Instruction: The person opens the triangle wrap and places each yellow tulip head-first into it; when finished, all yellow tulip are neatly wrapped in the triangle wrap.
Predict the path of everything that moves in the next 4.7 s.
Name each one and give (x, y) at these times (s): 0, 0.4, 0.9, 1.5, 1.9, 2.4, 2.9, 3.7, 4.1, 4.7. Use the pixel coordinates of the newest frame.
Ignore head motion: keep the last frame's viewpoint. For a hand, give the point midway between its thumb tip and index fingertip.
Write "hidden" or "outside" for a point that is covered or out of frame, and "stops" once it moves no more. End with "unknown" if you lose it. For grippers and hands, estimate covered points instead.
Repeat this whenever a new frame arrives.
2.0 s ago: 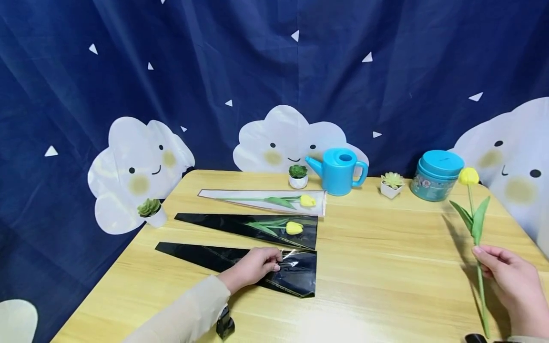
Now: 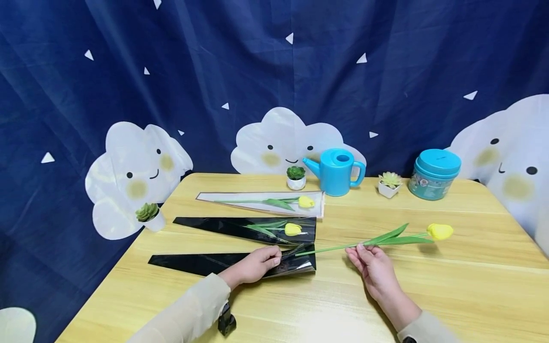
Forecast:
yellow tulip: (372, 243) (355, 249) (343, 253) (338, 262) (339, 265) (340, 265) (339, 266) (337, 263) (326, 263) (323, 270)
black triangular flower wrap: (244, 264) (243, 264) (244, 264) (244, 264) (245, 263) (245, 263) (245, 264) (253, 262) stops
right hand: (356, 246) (339, 253) (329, 258) (325, 265) (350, 238) (352, 250) (348, 265) (349, 267) (338, 269) (332, 272)

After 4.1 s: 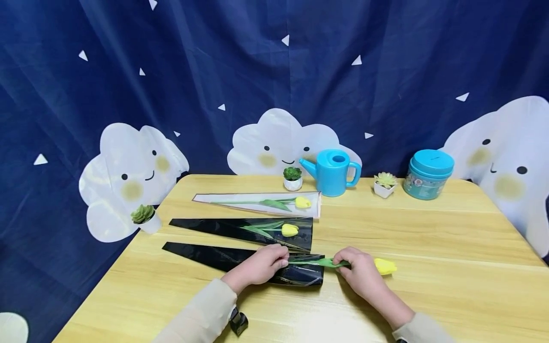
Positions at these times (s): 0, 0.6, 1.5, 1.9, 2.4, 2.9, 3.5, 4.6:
yellow tulip: (323, 263) (320, 271) (318, 272) (315, 271) (301, 270) (293, 270) stops
right hand: (335, 269) (329, 272) (344, 275) (341, 278) (327, 275) (320, 276) (331, 272) (344, 274)

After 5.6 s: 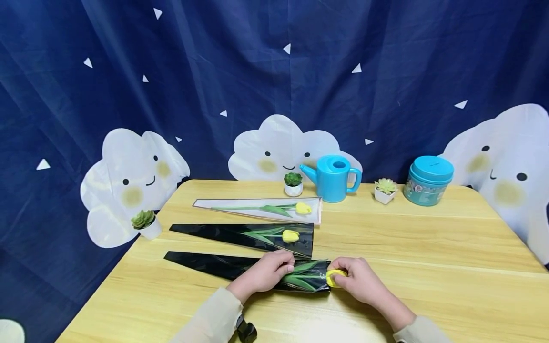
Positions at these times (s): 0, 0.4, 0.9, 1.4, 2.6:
right hand: (328, 278) (322, 277) (318, 272) (330, 273) unknown

